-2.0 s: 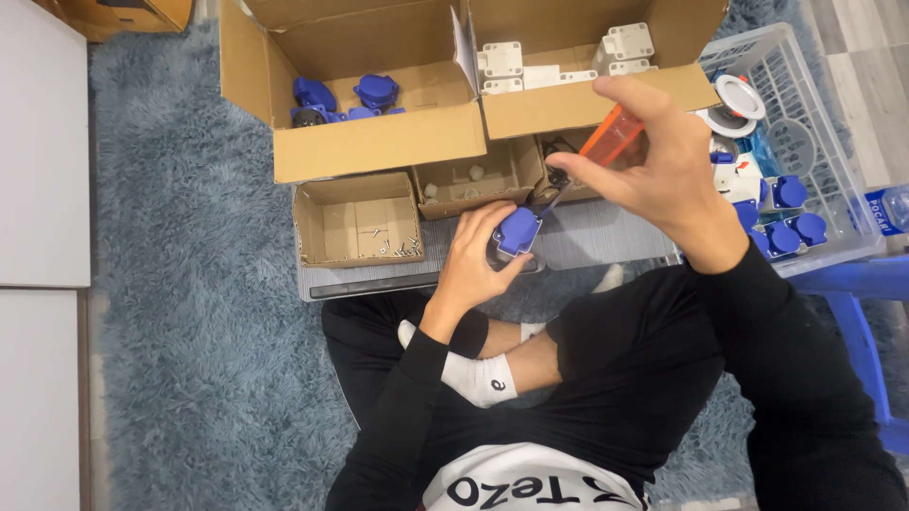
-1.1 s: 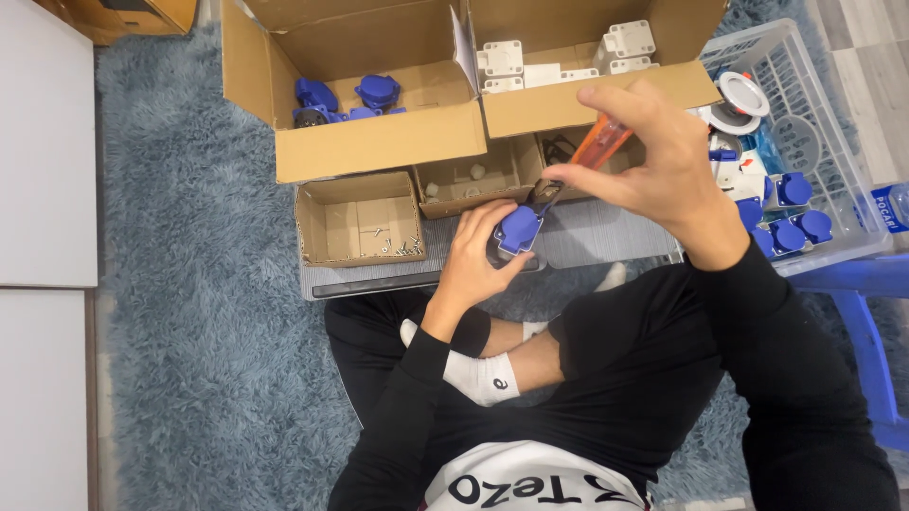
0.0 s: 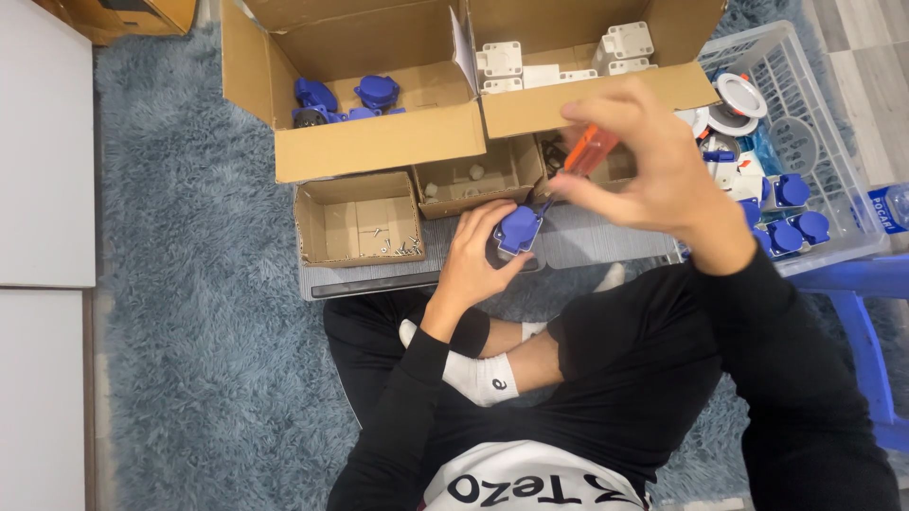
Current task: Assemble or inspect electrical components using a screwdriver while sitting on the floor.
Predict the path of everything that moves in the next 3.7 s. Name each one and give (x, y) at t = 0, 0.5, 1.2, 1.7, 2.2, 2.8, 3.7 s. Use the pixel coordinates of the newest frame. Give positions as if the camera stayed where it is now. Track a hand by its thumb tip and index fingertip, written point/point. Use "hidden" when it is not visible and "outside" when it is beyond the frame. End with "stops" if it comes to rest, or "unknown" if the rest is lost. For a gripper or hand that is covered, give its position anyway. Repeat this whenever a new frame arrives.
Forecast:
right hand: (550, 179)/(568, 114) (555, 171)/(565, 107) (579, 188)/(564, 120) (534, 174)/(585, 128) (585, 172)/(573, 101) (571, 174)/(574, 92) (611, 141)/(660, 96)

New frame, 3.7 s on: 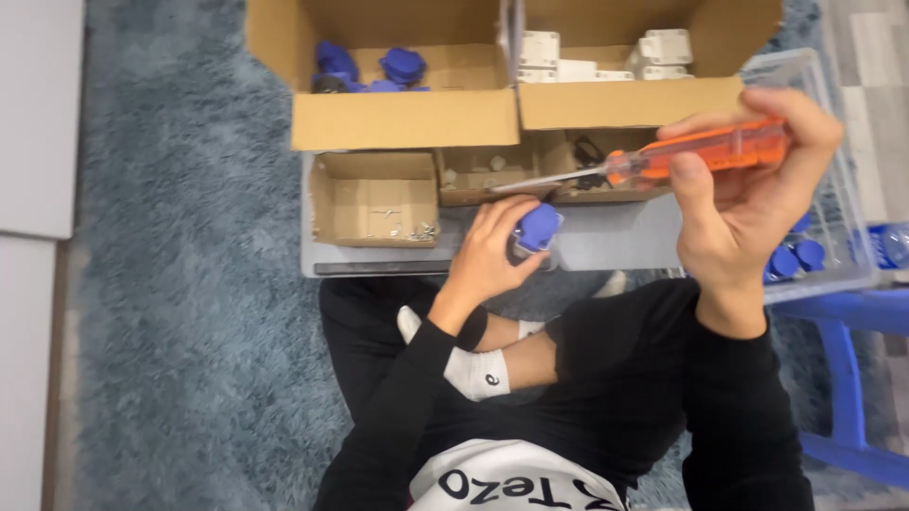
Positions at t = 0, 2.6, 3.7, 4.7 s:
orange-handled screwdriver: (656, 162) (658, 247) (674, 273) (717, 228)
small metal screw: hidden (479, 222) (483, 260) (574, 252)
left hand: (544, 252)/(536, 203) outside (475, 263)/(479, 255) (530, 255)/(566, 215)
right hand: (682, 147)/(746, 106) (743, 256)/(771, 243) (775, 279)/(797, 261) (765, 213)/(836, 173)

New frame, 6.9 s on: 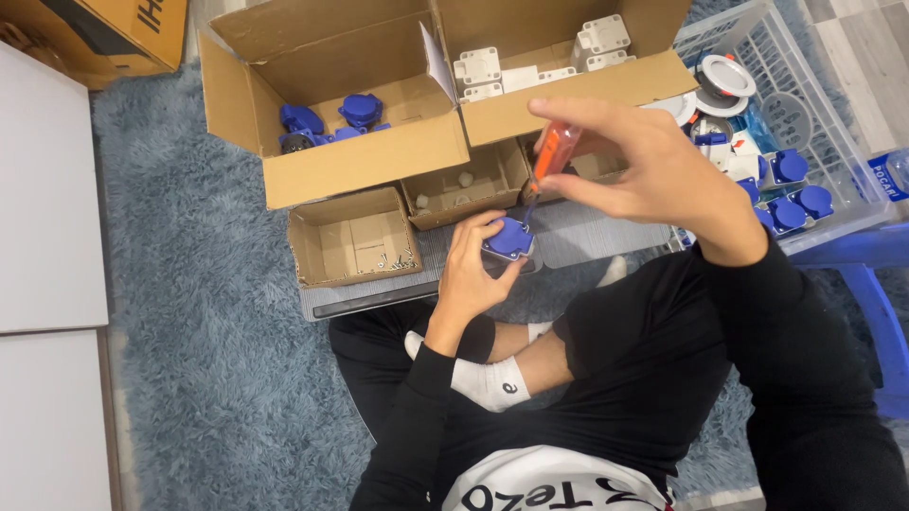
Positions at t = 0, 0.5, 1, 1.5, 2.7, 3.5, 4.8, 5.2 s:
right hand: (544, 186)/(534, 107) (520, 177)/(545, 110) (551, 186)/(528, 114) (507, 178)/(531, 122) (561, 175)/(519, 120) (549, 185)/(512, 116) (502, 190)/(515, 134) (534, 192)/(513, 140)

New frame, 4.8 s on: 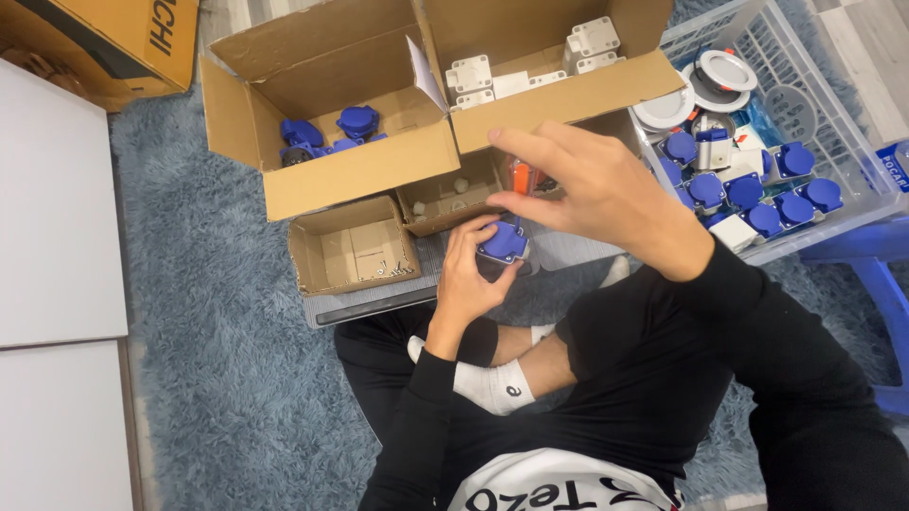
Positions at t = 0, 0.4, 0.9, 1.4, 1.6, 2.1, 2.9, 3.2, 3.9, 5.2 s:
orange-handled screwdriver: (523, 182) (522, 181) (524, 191) (535, 211) (715, 191) (730, 265) (656, 256) (582, 251) (556, 246) (542, 257)
blue and white industrial socket: (503, 244) (503, 244) (505, 246) (506, 254) (506, 251) (501, 252) (481, 306) (432, 355) (385, 398) (442, 370)
left hand: (520, 259)/(495, 232) (522, 259)/(495, 232) (525, 259)/(498, 233) (529, 264)/(500, 235) (523, 264)/(495, 236) (521, 266)/(486, 231) (450, 298)/(482, 278) (418, 367)/(425, 323) (379, 401)/(380, 367) (408, 367)/(438, 333)
right hand: (491, 196)/(498, 142) (521, 198)/(496, 148) (522, 208)/(497, 159) (517, 234)/(521, 182) (673, 202)/(749, 157) (778, 260)/(824, 256) (728, 242)/(748, 228) (661, 242)/(667, 222) (649, 229)/(662, 199) (769, 329)/(775, 314)

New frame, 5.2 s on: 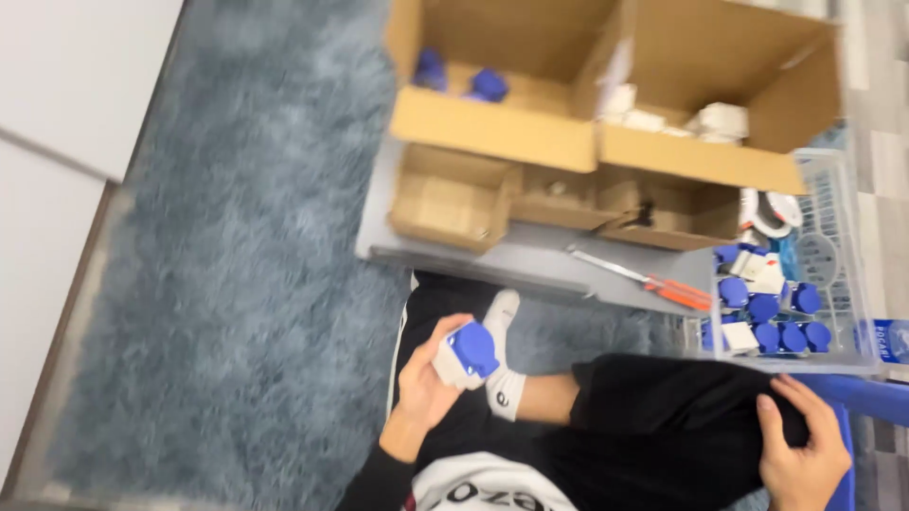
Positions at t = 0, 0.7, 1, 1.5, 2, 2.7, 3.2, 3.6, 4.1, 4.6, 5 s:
blue and white industrial socket: (466, 355) (485, 358) (458, 373) (446, 378) (442, 381) (452, 344) (496, 315) (520, 303) (512, 298) (561, 312) (601, 312)
left hand: (435, 341)/(467, 318) (461, 386)/(477, 326) (436, 405)/(446, 338) (428, 411)/(434, 342) (428, 416)/(438, 346) (482, 383)/(459, 307) (516, 334)/(507, 279) (530, 377)/(506, 251) (514, 348)/(511, 256) (551, 337)/(560, 270) (597, 348)/(597, 290)
right hand: (768, 395)/(775, 383) (498, 348)/(501, 321) (503, 272)/(482, 272) (470, 261)/(446, 272) (472, 255)/(444, 268) (461, 280)/(476, 274) (554, 298)/(521, 252) (507, 346)/(540, 256) (502, 335)/(539, 265) (546, 349)/(594, 286) (589, 350)/(629, 290)

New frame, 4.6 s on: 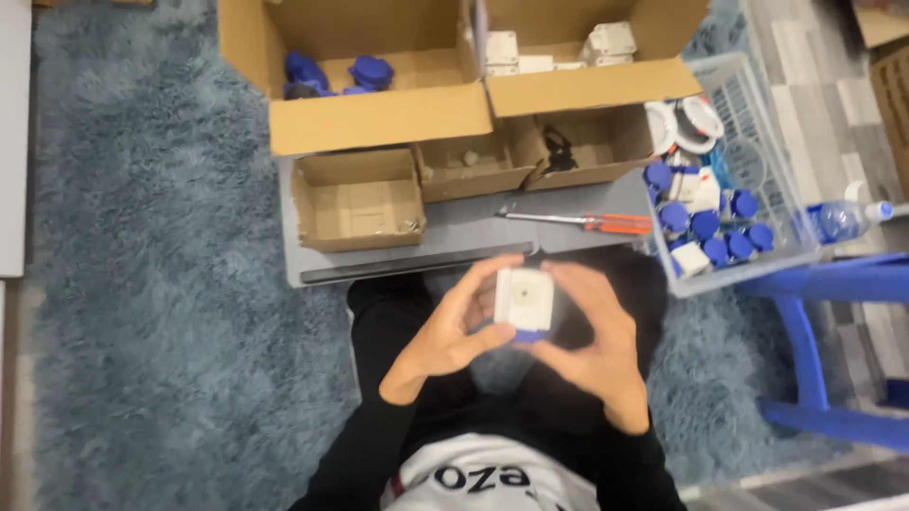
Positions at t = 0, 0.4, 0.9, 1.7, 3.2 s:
blue and white industrial socket: (524, 304) (568, 294) (514, 312) (503, 313) (503, 324)
left hand: (518, 332)/(519, 258) (570, 331)/(563, 271) (530, 360)/(501, 276) (480, 351)/(471, 272) (501, 368)/(480, 303)
right hand: (515, 344)/(553, 272) (562, 336)/(593, 267) (513, 358)/(530, 281) (499, 346)/(527, 297) (508, 400)/(527, 304)

